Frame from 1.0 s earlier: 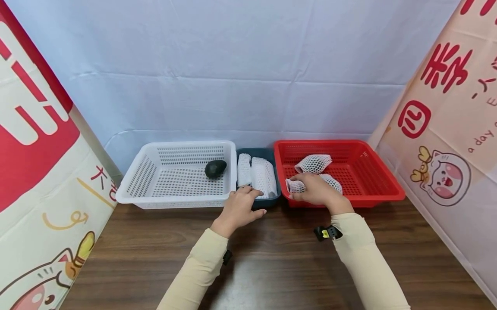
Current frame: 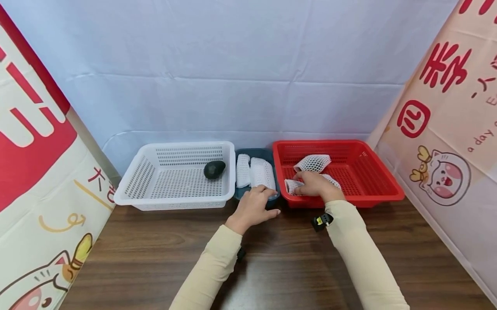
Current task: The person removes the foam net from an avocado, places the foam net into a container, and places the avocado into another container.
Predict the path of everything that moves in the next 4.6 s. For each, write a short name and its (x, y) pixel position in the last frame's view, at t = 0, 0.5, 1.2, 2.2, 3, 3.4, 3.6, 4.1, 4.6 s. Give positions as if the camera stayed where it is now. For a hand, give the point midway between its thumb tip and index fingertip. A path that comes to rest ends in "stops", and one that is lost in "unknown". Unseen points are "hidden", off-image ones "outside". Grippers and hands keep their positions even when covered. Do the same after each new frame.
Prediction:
left hand: (283, 202) (286, 199) (292, 194) (294, 195) (294, 195) (289, 194) (284, 193) (279, 196) (274, 200)

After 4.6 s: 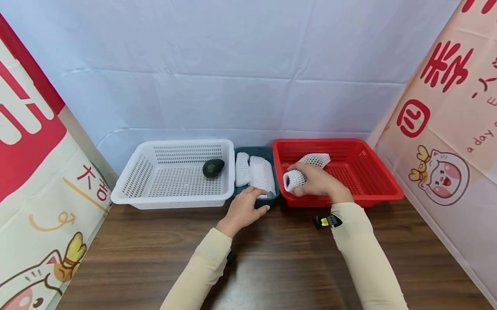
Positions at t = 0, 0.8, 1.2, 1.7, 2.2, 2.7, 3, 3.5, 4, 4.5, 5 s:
dark green avocado: (297, 179) (295, 185) (291, 188) (284, 193) (279, 196) (273, 200) (269, 205) (261, 214) (258, 220) (256, 221) (253, 222)
white foam net sleeve: (295, 179) (294, 184) (290, 188) (284, 193) (280, 196) (276, 200) (273, 203) (265, 212) (262, 217) (260, 218) (258, 219)
left hand: (273, 200) (265, 206) (261, 205) (258, 206) (257, 206) (259, 208) (260, 209) (263, 216) (263, 220) (261, 220) (258, 220)
right hand: (297, 183) (297, 185) (294, 189) (288, 194) (286, 195) (282, 196) (280, 198) (274, 206) (269, 215) stops

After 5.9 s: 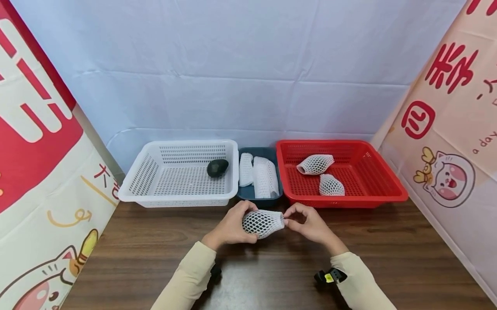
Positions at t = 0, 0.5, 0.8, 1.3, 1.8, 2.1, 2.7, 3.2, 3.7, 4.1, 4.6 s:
dark green avocado: (257, 223) (259, 225) (261, 227) (261, 229) (262, 230) (263, 229) (264, 230) (267, 227) (271, 227) stops
right hand: (290, 220) (289, 225) (287, 226) (285, 229) (282, 229) (281, 228) (281, 229) (283, 227) (286, 226) stops

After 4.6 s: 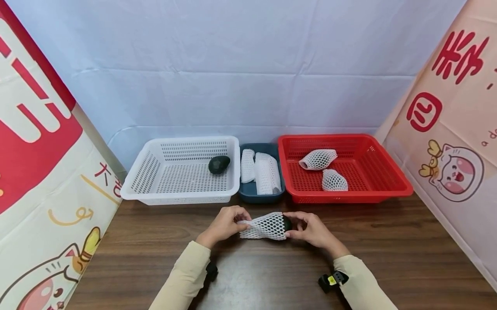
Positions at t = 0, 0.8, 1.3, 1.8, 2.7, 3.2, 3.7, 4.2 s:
left hand: (255, 224) (267, 221) (276, 229) (278, 229) (270, 225) (266, 226) (266, 227) (270, 231)
right hand: (291, 224) (292, 223) (286, 225) (286, 225) (288, 223) (289, 224) (287, 222) (280, 229)

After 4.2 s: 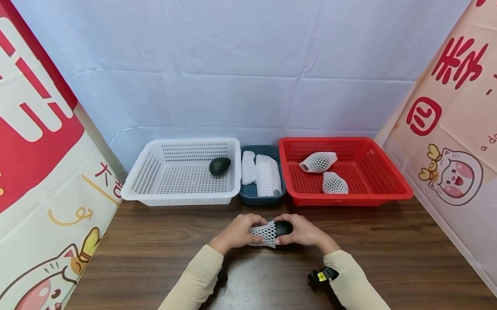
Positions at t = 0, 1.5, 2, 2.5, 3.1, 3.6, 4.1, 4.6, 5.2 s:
dark green avocado: (279, 230) (283, 231) (289, 225) (297, 223) (297, 223) (306, 224) (316, 220) (326, 220) (337, 221)
white foam net sleeve: (262, 234) (260, 232) (249, 229) (239, 230) (242, 228) (249, 217) (259, 201) (263, 188) (264, 176)
left hand: (271, 232) (270, 230) (260, 224) (252, 223) (251, 217) (253, 209) (261, 196) (266, 183) (269, 171)
right hand: (280, 230) (284, 229) (295, 222) (303, 220) (303, 221) (313, 222) (323, 219) (332, 219) (344, 219)

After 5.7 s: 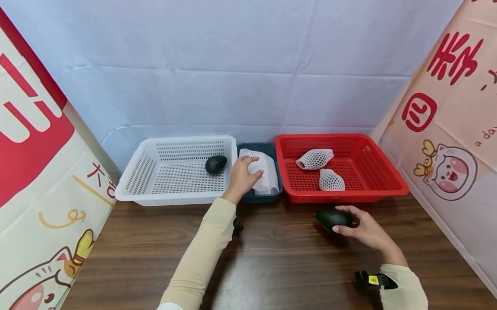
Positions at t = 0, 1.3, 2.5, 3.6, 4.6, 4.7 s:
dark green avocado: (335, 220) (312, 218) (281, 220) (271, 222) (238, 201) (234, 199)
white foam net sleeve: (255, 169) (245, 175) stops
left hand: (266, 164) (269, 199) (271, 211) (274, 217) (247, 200) (243, 198)
right hand: (340, 217) (321, 218) (288, 217) (279, 221) (266, 215) (265, 214)

